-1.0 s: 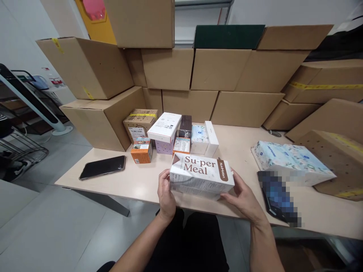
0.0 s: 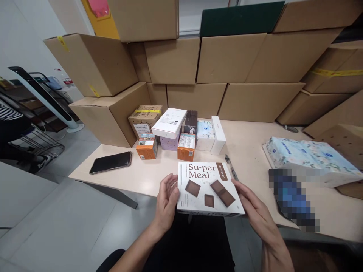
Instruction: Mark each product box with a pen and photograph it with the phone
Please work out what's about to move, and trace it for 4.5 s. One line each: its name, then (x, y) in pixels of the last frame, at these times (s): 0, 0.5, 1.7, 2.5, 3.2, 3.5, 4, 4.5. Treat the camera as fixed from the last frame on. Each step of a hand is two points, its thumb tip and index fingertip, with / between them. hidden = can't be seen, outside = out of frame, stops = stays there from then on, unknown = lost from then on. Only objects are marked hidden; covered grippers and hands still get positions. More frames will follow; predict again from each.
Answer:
white Super Meal box: (208, 189) (207, 186) (209, 176) (205, 180) stops
black pen: (231, 168) (231, 168) (231, 168) (231, 168) (246, 157) (235, 157) (224, 158) (223, 158)
left hand: (175, 188)/(174, 176) (180, 187)/(179, 171) (182, 188)/(178, 170) (182, 195)/(183, 182) (198, 203)/(203, 191) (199, 199)/(202, 190) stops
right hand: (238, 194)/(231, 181) (234, 194)/(233, 177) (246, 198)/(235, 180) (232, 203)/(233, 193) (239, 164)/(243, 169) (220, 158)/(216, 160) (212, 161)/(212, 166) (212, 161)/(212, 166)

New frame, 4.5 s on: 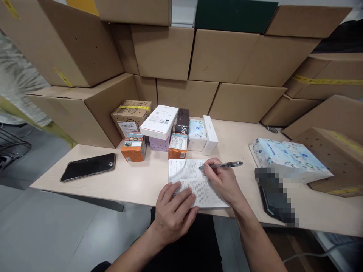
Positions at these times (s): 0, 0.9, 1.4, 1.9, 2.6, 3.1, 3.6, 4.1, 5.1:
black pen: (222, 165) (224, 168) (218, 172) stops
black phone in rugged case: (275, 196) (275, 196) (272, 192) (269, 197) (214, 199) (214, 201) (216, 202) (217, 203) (268, 198)
left hand: (193, 206)/(196, 197) (195, 202)/(195, 193) (194, 202)/(195, 194) (194, 205)/(197, 194) (197, 202)/(195, 182) (196, 202)/(196, 183) (196, 202)/(197, 182) (196, 201)/(196, 181) (175, 183)/(172, 168)
right hand: (205, 164)/(205, 169) (219, 170)/(222, 169) (256, 194)/(285, 195) (260, 202)/(287, 199) (204, 213)/(231, 198) (204, 215)/(230, 200) (204, 214)/(229, 198) (204, 213)/(230, 199) (258, 205)/(281, 196)

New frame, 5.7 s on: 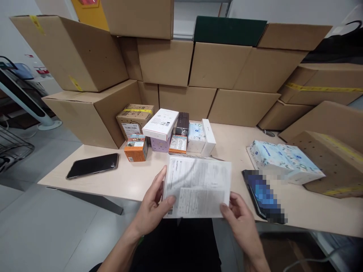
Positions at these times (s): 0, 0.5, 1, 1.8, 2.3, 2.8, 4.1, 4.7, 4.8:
white Super Meal box: (198, 187) (269, 151) (224, 134) stops
blue floral tissue pack: (268, 159) (268, 159) (268, 159) (265, 155) (262, 157) (195, 177) (198, 176) (196, 179) (196, 179)
left hand: (173, 195)/(167, 167) (192, 191)/(192, 173) (191, 190)/(195, 180) (193, 193)/(198, 186) (183, 183)/(184, 173) (171, 174)/(173, 165) (175, 187)/(175, 177) (185, 192)/(187, 180) (187, 193)/(191, 182)
right hand: (222, 203)/(220, 191) (269, 161)/(297, 157) (226, 143)/(235, 139) (261, 158)/(273, 153) (271, 174)/(281, 160) (221, 190)/(219, 178) (220, 191)/(218, 182) (214, 171)/(219, 173) (214, 172)/(218, 176)

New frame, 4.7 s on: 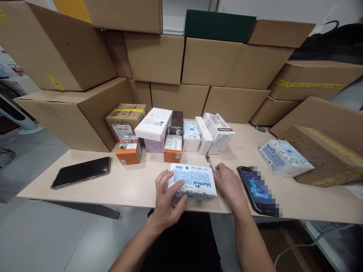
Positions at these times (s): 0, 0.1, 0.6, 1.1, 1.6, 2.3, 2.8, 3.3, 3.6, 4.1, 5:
black pen: (211, 165) (211, 165) (251, 169) (219, 166) (215, 165) (226, 166) (220, 168) (217, 170) stops
black phone in rugged case: (258, 190) (258, 190) (258, 190) (258, 190) (258, 190) (258, 190) (258, 190) (251, 182) (254, 187) (224, 189) (190, 182)
blue floral tissue pack: (192, 181) (193, 181) (195, 181) (193, 181) (193, 181) (193, 181) (193, 179) (192, 175) (191, 175) (190, 175) (177, 172)
left hand: (182, 194)/(184, 182) (184, 195)/(188, 184) (188, 198)/(191, 184) (186, 196)/(191, 186) (186, 195)/(191, 186) (187, 194)/(191, 186) (186, 191)/(190, 183) (181, 190)/(187, 182) (181, 194)/(189, 187) (182, 194)/(187, 182) (179, 192)/(183, 172)
right hand: (210, 169)/(215, 171) (210, 170)/(215, 174) (231, 164)/(228, 164) (203, 165)/(202, 168) (200, 166)/(198, 169) (210, 164)/(209, 165) (216, 172)/(218, 168) (235, 181)/(253, 176) (244, 192)/(264, 186) (212, 198)/(235, 180) (188, 194)/(207, 178)

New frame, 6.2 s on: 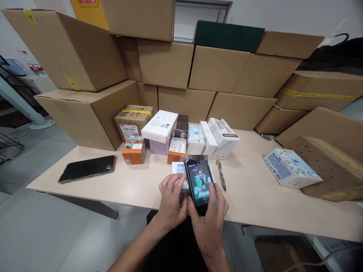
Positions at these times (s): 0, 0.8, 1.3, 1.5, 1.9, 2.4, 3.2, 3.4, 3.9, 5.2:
black phone in rugged case: (200, 184) (244, 193) stops
blue floral tissue pack: (180, 174) (194, 177) (193, 177) (194, 182) (265, 163) (252, 157) (240, 151) stops
blue floral tissue pack: (292, 168) (292, 168) (292, 168) (292, 168) (292, 168) (292, 168) (305, 161) (277, 166) (194, 181) (192, 177)
left hand: (183, 194)/(186, 175) (182, 189)/(178, 171) (179, 185)/(179, 172) (177, 184)/(178, 173) (172, 184)/(172, 171) (177, 183)/(176, 173) (178, 183)/(178, 174) (174, 181)/(174, 172) (167, 180)/(170, 168) (173, 181)/(171, 171)
right hand: (191, 197)/(211, 184) (237, 198)/(257, 191) (220, 196)/(233, 177) (204, 198)/(212, 170) (258, 178)/(289, 169) unknown

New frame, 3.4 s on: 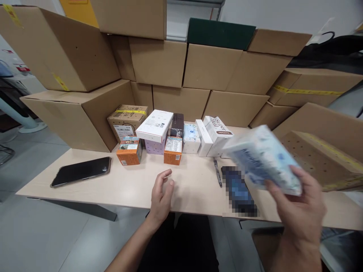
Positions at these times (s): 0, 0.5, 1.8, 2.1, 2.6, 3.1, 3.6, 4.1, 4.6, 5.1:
black pen: (218, 172) (218, 172) (218, 172) (218, 172) (218, 172) (217, 170) (214, 167) (229, 171) (209, 161) (205, 160)
blue floral tissue pack: (264, 161) (189, 180) (188, 175) (188, 177) (188, 177) (188, 177) (188, 177) (188, 178) (185, 178) (184, 177)
left hand: (170, 181)/(170, 171) (162, 179)/(166, 168) (169, 181)/(167, 171) (171, 187)/(164, 174) (171, 193)/(168, 176) (174, 193)/(179, 180) (175, 193)/(180, 180) (176, 195)/(186, 182) (178, 194)/(182, 181) (177, 194)/(181, 181)
right hand: (262, 179)/(288, 166) (210, 184)/(212, 168) (207, 184)/(206, 175) (206, 188)/(207, 176) (203, 187)/(205, 183) (216, 177)/(218, 180) (216, 175)/(217, 180) (209, 166)/(206, 162) (196, 163)/(196, 168) (194, 163)/(193, 169)

